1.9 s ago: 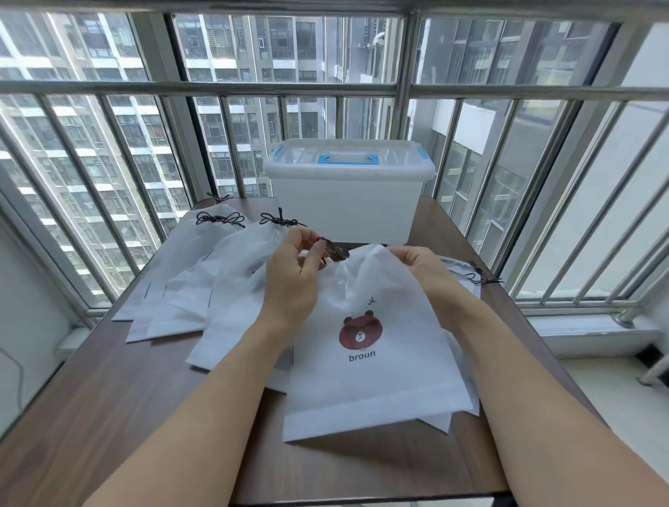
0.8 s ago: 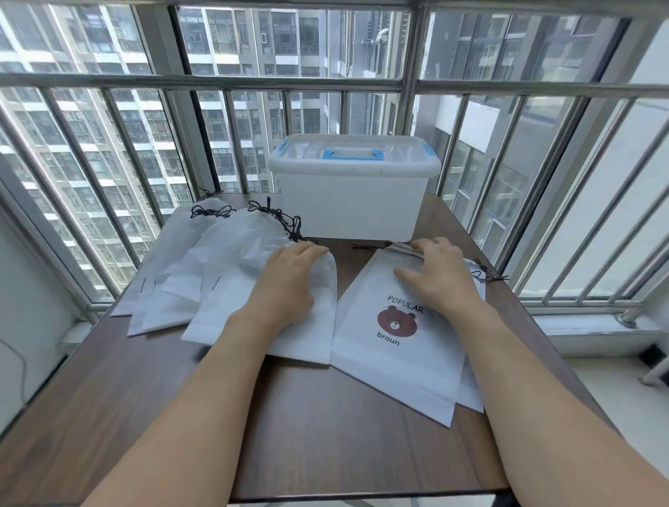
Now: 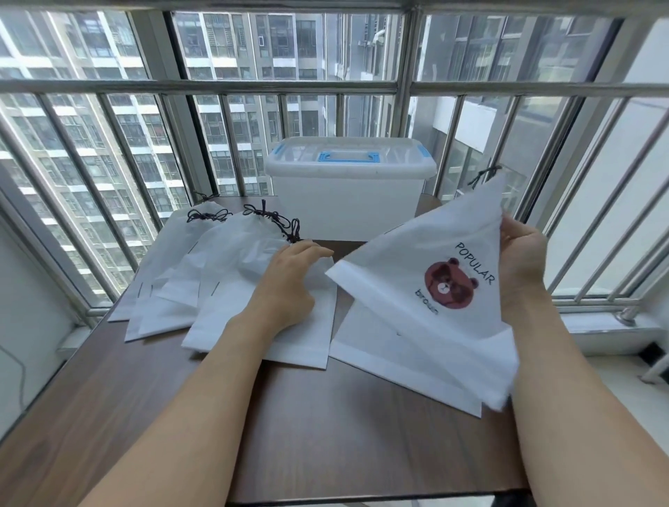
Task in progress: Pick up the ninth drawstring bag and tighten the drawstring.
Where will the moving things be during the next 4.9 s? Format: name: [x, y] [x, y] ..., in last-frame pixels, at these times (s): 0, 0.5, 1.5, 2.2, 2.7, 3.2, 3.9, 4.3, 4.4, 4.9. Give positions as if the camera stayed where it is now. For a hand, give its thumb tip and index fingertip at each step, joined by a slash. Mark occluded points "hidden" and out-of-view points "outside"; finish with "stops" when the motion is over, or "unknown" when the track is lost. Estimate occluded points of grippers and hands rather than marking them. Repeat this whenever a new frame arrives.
white drawstring bag with bear print: [444, 290] [360, 353] [365, 327] [347, 321] [345, 330] [375, 373] [383, 382] stops
left hand: [294, 289]/[330, 253] [346, 260]/[341, 255] [261, 216]/[266, 237] [333, 242]/[332, 215] [311, 232]/[311, 218] [313, 236]/[321, 226] [351, 248]/[365, 267] [370, 274]/[371, 281] [370, 262]/[379, 276] [347, 249]/[365, 266]
right hand: [487, 211]/[481, 202] [357, 261]/[359, 253] [448, 228]/[460, 239] [398, 223]/[393, 238] [366, 267]/[377, 280] [375, 295]/[380, 303] [370, 242]/[358, 231] [352, 250]/[341, 251] [359, 237]/[342, 251] [367, 246]/[370, 263]

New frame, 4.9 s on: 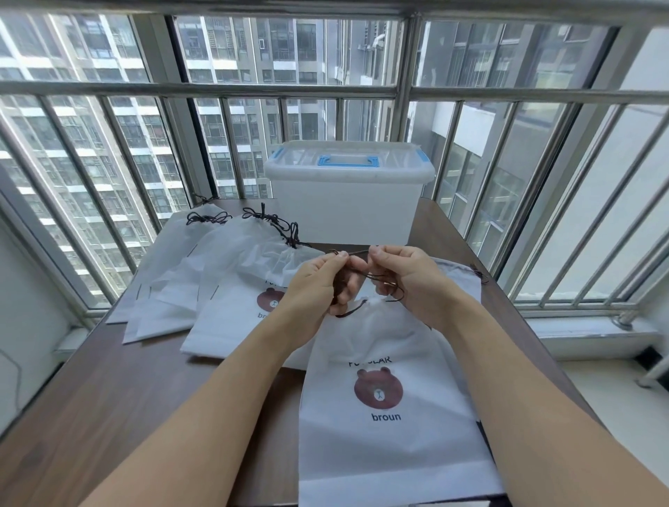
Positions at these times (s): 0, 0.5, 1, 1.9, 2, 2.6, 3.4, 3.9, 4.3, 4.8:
white drawstring bag with bear print: [379, 390] [375, 394] [372, 407] [333, 363] [334, 362] [347, 368] [346, 360] [362, 358] [358, 375] [365, 378]
left hand: [345, 253]/[363, 269] [332, 244]/[353, 242] [333, 239]/[357, 241] [254, 234]/[268, 244] [271, 227]/[294, 248] [355, 282]/[333, 292] [355, 286]/[344, 289] [350, 270]/[347, 291] [346, 255]/[355, 281] [349, 259]/[354, 285]
right hand: [366, 250]/[369, 267] [353, 275]/[349, 281] [369, 234]/[340, 254] [455, 253]/[439, 242] [436, 251]/[422, 246] [369, 275]/[393, 293] [367, 271]/[375, 288] [369, 269]/[374, 281] [363, 277]/[367, 279] [361, 277]/[355, 272]

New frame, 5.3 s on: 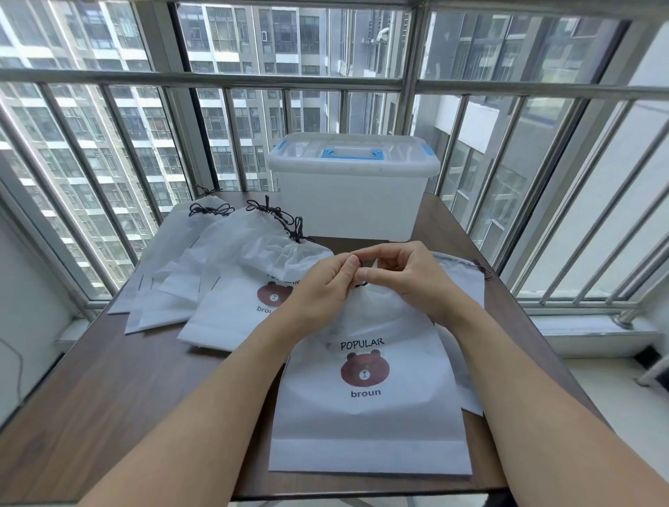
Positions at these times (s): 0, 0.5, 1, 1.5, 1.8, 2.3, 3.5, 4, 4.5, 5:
left hand: [354, 255]/[357, 282] [360, 257]/[360, 284] [357, 265]/[357, 286] [357, 259]/[365, 282] [355, 257]/[366, 281] [359, 266]/[372, 272] [365, 265]/[361, 259] [360, 265]/[372, 265] [362, 268]/[371, 276] [337, 254]/[361, 269]
right hand: [361, 271]/[353, 259] [373, 253]/[370, 259] [373, 256]/[375, 261] [378, 242]/[381, 254] [376, 239]/[381, 252] [380, 235]/[379, 249] [384, 235]/[374, 240] [380, 238]/[378, 231] [366, 252]/[361, 249] [365, 260]/[362, 261]

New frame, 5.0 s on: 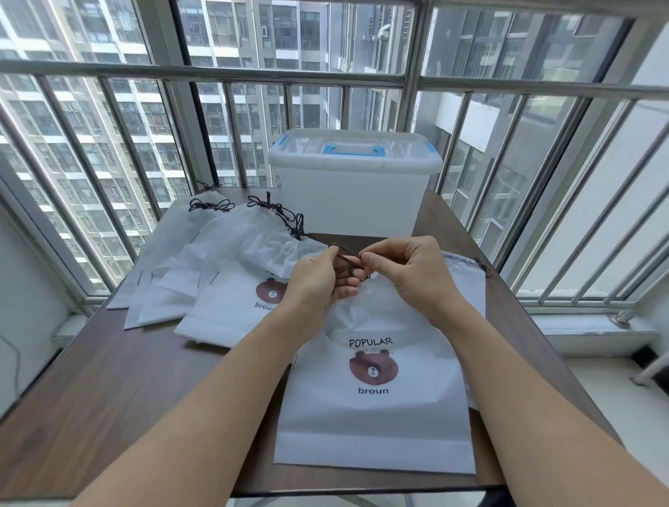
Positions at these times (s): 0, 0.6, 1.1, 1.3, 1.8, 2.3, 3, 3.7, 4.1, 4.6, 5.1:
white drawstring bag with bear print: [373, 370] [376, 367] [378, 361] [378, 358] [373, 354] [373, 357] [360, 359] [360, 368] [360, 371] [365, 367] [381, 370]
left hand: [338, 251]/[362, 266] [335, 244]/[366, 268] [355, 257]/[360, 264] [350, 258]/[355, 258] [352, 253]/[353, 243] [358, 258]/[360, 250] [360, 260]/[358, 245] [365, 273]/[365, 259] [371, 275]/[369, 256] [365, 270]/[368, 266] [359, 268]/[366, 265]
right hand: [366, 257]/[363, 258] [362, 266]/[366, 265] [368, 266]/[360, 260] [375, 267]/[366, 256] [362, 267]/[368, 256] [355, 265]/[358, 273] [360, 269]/[355, 270] [373, 271]/[376, 253] [381, 265]/[372, 255] [377, 252]/[374, 237] [367, 273]/[367, 265]

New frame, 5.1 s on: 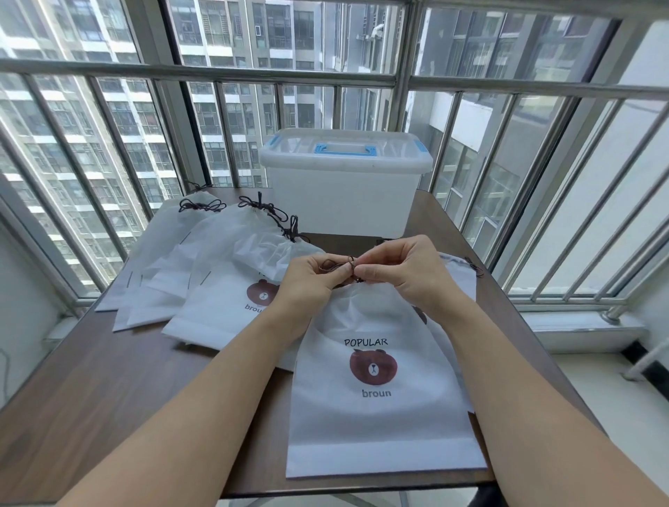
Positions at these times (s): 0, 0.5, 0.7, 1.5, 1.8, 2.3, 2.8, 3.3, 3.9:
white drawstring bag with bear print: [373, 369] [378, 367] [377, 370] [355, 374] [356, 370] [362, 362] [353, 368] [369, 366] [357, 351]
left hand: [351, 267]/[357, 265] [350, 269]/[357, 264] [354, 267]/[360, 262] [361, 272]/[367, 261] [359, 272]/[364, 259] [359, 269]/[363, 255] [362, 273]/[366, 260] [350, 266]/[352, 253] [350, 251]/[352, 247]
right hand: [359, 272]/[358, 265] [354, 279]/[360, 272] [356, 279]/[359, 262] [369, 281]/[366, 283] [375, 267]/[362, 277] [387, 240]/[377, 249] [354, 266]/[356, 281] [352, 275]/[352, 272] [363, 253]/[358, 262]

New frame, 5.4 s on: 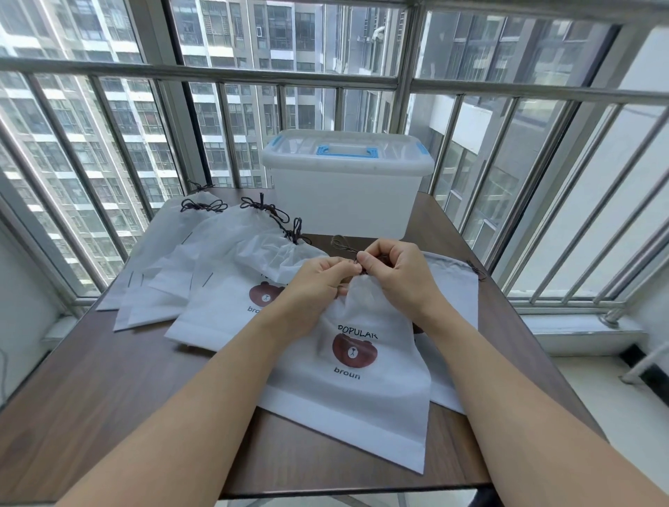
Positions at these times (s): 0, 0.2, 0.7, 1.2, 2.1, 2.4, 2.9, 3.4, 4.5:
left hand: [361, 268]/[363, 274] [366, 266]/[364, 276] [334, 264]/[338, 273] [351, 264]/[335, 250] [353, 267]/[359, 264] [352, 261]/[358, 274] [356, 269]/[366, 268] [362, 275]/[362, 268] [353, 257]/[356, 255]

